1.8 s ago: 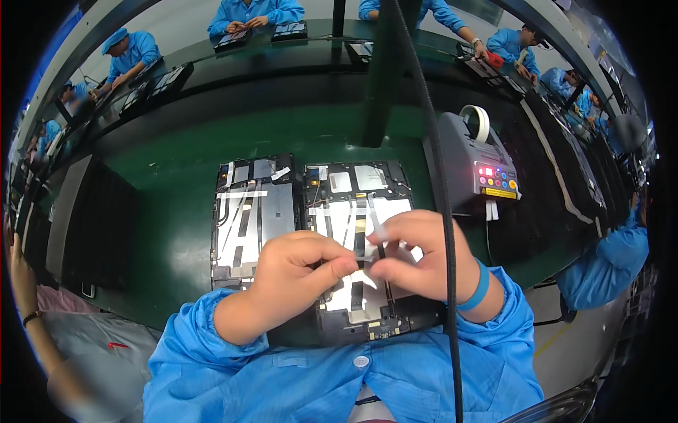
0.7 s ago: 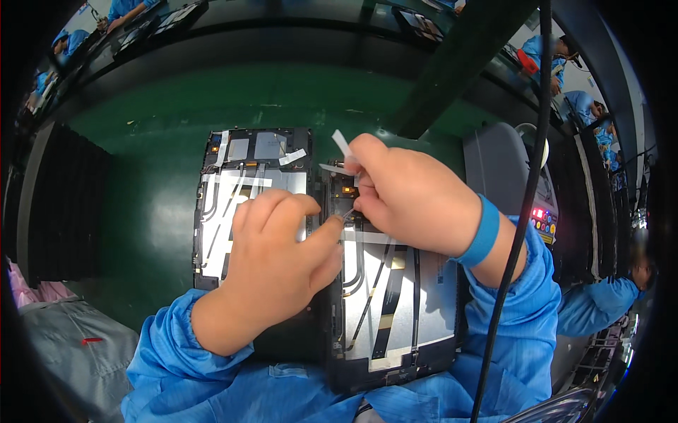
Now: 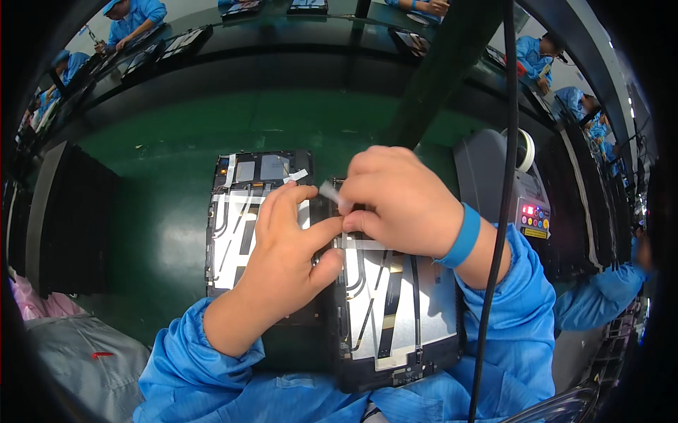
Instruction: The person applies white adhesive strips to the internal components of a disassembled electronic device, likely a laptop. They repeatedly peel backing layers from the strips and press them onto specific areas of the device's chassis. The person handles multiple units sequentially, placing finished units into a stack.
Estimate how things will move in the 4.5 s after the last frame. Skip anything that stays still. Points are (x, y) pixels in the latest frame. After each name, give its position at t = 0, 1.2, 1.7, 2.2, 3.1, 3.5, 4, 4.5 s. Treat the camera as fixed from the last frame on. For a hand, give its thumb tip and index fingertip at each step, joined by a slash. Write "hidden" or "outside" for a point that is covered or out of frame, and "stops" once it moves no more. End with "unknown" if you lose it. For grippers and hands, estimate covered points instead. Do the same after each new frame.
white adhesive strip: (332, 194) (363, 147) (354, 223) (437, 324) (475, 154) (454, 158) (432, 158) (442, 175)
left hand: (329, 253)/(342, 225) (325, 253)/(343, 223) (336, 266)/(342, 221) (429, 331)/(429, 322) (436, 237)/(445, 219) (418, 232)/(431, 217) (411, 231)/(423, 208) (406, 228)/(419, 206)
right hand: (353, 221)/(350, 202) (367, 200)/(372, 182) (380, 266)/(366, 239) (450, 324)/(457, 310) (463, 207)/(477, 174) (438, 206)/(452, 171) (427, 204)/(429, 169) (448, 197)/(452, 185)

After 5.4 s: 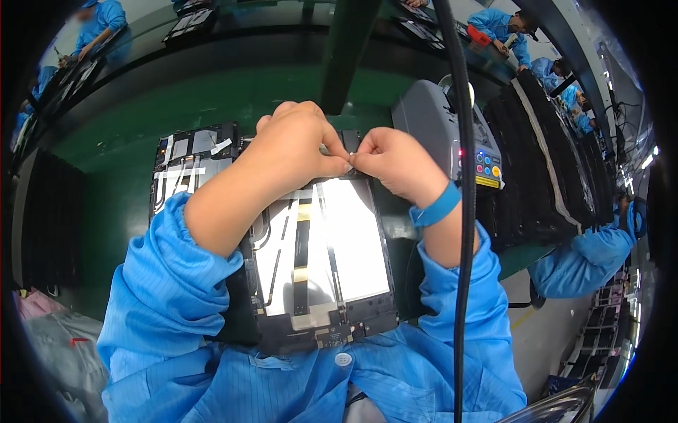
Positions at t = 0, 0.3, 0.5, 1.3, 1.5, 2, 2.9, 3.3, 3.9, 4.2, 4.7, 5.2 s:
opened tablet chassis with silver panel: (316, 235) (316, 235) (311, 235) (194, 196) (193, 200) (189, 192) (162, 158) stops
white adhesive strip: (263, 153) (263, 153) (263, 153) (168, 136) (161, 139) (160, 138) hidden hidden (143, 113) stops
white adhesive strip: (351, 163) (353, 160) (353, 160) (230, 134) (223, 138) (214, 136) hidden hidden (189, 101) stops
white adhesive strip: hidden hidden hidden (464, 202) (464, 202) (464, 202) (364, 278) (321, 259) (253, 225) (288, 152) (244, 152) (267, 153)
white adhesive strip: hidden hidden hidden hidden (467, 198) (467, 198) hidden hidden (289, 177) (322, 111) (263, 135) (275, 118)
left hand: (340, 167)/(337, 156) (307, 189)/(293, 127) (276, 278)/(232, 203) (152, 217)/(146, 174) (154, 223)/(142, 180) (202, 284)/(216, 230) (290, 319)/(280, 242) (285, 285)/(272, 275) (246, 235)/(256, 219) (244, 215)/(242, 179) (258, 220)/(258, 184) (254, 215)/(260, 181)
right hand: (356, 159)/(368, 159) (379, 182)/(383, 171) (373, 273)/(385, 219) (372, 329)/(360, 261) (383, 332)/(373, 273) (476, 230)/(479, 216) (362, 281)/(359, 275) (331, 288)/(335, 253) (283, 226)/(276, 196) (302, 162)/(300, 135) (276, 162)/(255, 141) (287, 163)/(279, 135)

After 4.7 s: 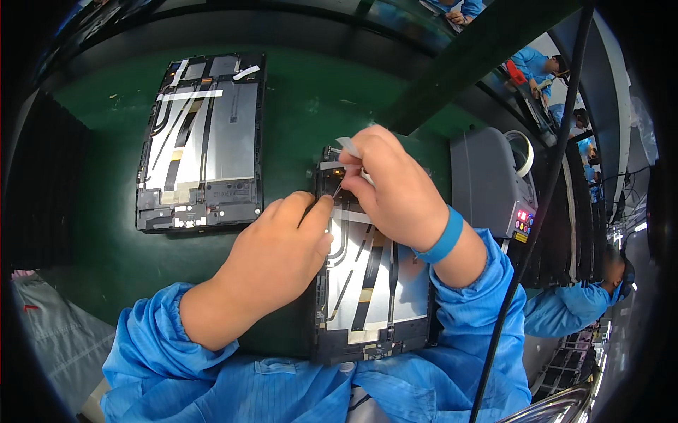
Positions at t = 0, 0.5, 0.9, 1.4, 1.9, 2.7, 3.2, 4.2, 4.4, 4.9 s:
opened tablet chassis with silver panel: (373, 256) (373, 256) (373, 256) (373, 256) (373, 256) (373, 256) (373, 256) (373, 256) (373, 256) (340, 243)
white adhesive strip: (333, 166) (351, 170) (356, 181) (346, 197) (344, 194) (350, 167) (349, 166) (350, 173) stops
white adhesive strip: (349, 147) (358, 128) (373, 137) (370, 132) (369, 125) (353, 116) (357, 176) (440, 298) (430, 297) (425, 282)
left hand: (320, 241)/(327, 201) (317, 236)/(332, 198) (315, 231)/(339, 194) (319, 230)/(334, 195) (320, 231)/(333, 195) (315, 229)/(337, 195) (312, 227)/(334, 193) (415, 324)/(419, 322) (409, 283)/(409, 279) (321, 190)/(328, 155)
right hand: (355, 181)/(344, 154) (361, 182)/(360, 149) (372, 176)/(370, 155) (352, 185)/(358, 157) (353, 180)/(359, 155) (355, 172)/(361, 144) (374, 191)/(354, 178) (432, 313)/(434, 295) (439, 305)/(439, 299) (433, 284)/(432, 278)

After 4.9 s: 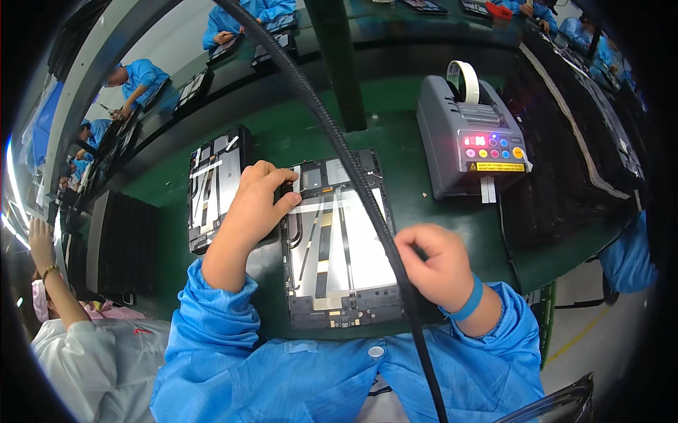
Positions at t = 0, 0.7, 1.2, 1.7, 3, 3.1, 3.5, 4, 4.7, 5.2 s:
opened tablet chassis with silver panel: (339, 237) (332, 267) (332, 263) (330, 263) (308, 262) (276, 244) (209, 177) (206, 191) stops
white adhesive strip: (297, 178) hidden hidden hidden (246, 207) (203, 189) (174, 150) (183, 156) stops
white adhesive strip: (380, 246) (388, 234) (375, 144) (372, 206) (331, 199) (293, 163) (215, 128) (221, 137) stops
white adhesive strip: hidden hidden hidden hidden hidden hidden hidden (458, 207) (489, 180) (311, 316)
white adhesive strip: hidden hidden hidden hidden hidden hidden hidden (465, 206) (495, 180) (312, 318)
left hand: (294, 199)/(291, 173) (358, 227)/(371, 204) (339, 230)/(350, 206) (340, 223)/(349, 203) (240, 319)/(252, 248) (198, 303)/(220, 228) (148, 191)/(175, 173) (178, 256)/(178, 238) (296, 302)/(288, 264) (326, 312)/(325, 300)
right hand: (396, 248)/(397, 243) (356, 298)/(387, 237) (364, 196)/(378, 154) (371, 201)/(375, 197) (350, 305)/(389, 233) (326, 279)/(358, 200) (226, 180)/(252, 147) (363, 210)/(367, 179) (498, 169)/(486, 183) (337, 308)/(344, 300)

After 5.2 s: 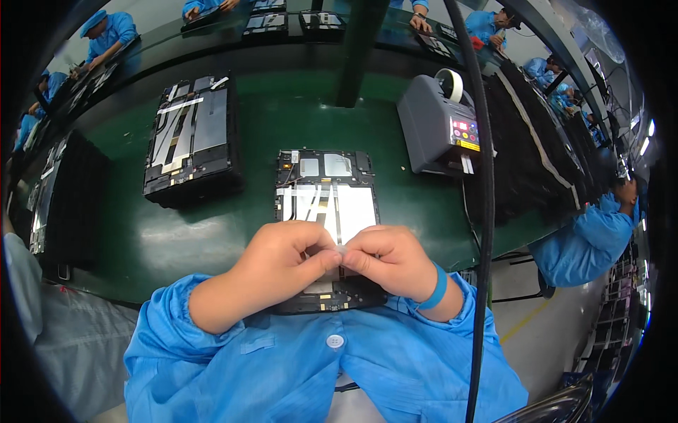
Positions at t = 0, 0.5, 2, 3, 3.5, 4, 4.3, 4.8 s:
white adhesive strip: (340, 252) (326, 203) (292, 179) (297, 162) (300, 160) (297, 156) (298, 162) (298, 162)
white adhesive strip: (343, 252) (353, 168) (276, 148) (295, 122) (298, 118) (292, 165) (331, 143) (372, 248)
left hand: (335, 260)/(330, 249) (302, 226)/(301, 206) (284, 207)/(293, 185) (287, 206)/(294, 182) (286, 205)/(295, 181) (285, 204)/(293, 178) (287, 201)/(295, 179) (352, 272)/(342, 262)
right hand: (345, 256)/(346, 251) (343, 207)/(348, 188) (307, 171)/(288, 154) (312, 159)/(308, 137) (318, 155)/(315, 133) (315, 211)/(304, 166) (329, 199)/(328, 149) (362, 259)/(360, 260)

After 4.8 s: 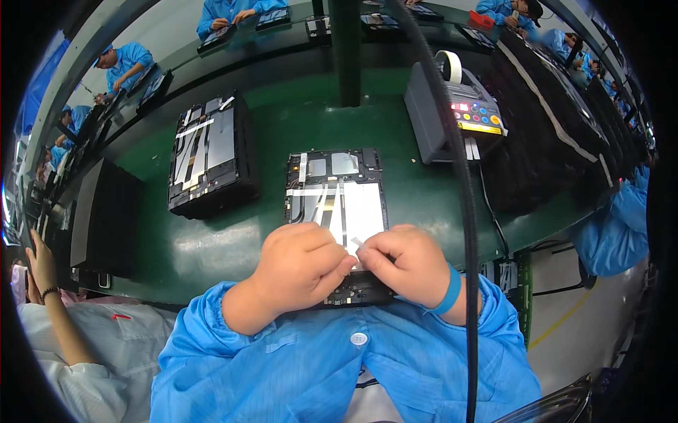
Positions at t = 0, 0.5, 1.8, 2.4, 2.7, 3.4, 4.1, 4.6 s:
opened tablet chassis with silver panel: (337, 224) (337, 224) (340, 230) (342, 225) (342, 225) (342, 225) (230, 155) (211, 142)
white adhesive strip: (303, 167) (303, 167) hidden hidden hidden hidden (166, 104) (178, 109)
white adhesive strip: (357, 244) (388, 238) (365, 128) (369, 174) (368, 175) (369, 170) (230, 79) (216, 94)
left hand: (352, 268)/(342, 259) (380, 244)/(373, 241) (352, 194)/(360, 173) (353, 186)/(359, 170) (352, 179)/(357, 167) (352, 186)/(350, 162) (221, 264)/(175, 160) (192, 204)/(175, 146)
right hand: (363, 256)/(363, 257) (394, 238)/(392, 230) (371, 172)/(370, 138) (376, 169)/(380, 168) (373, 168)/(377, 168) (380, 168)/(391, 161) (285, 180)/(282, 115) (235, 148)/(239, 116)

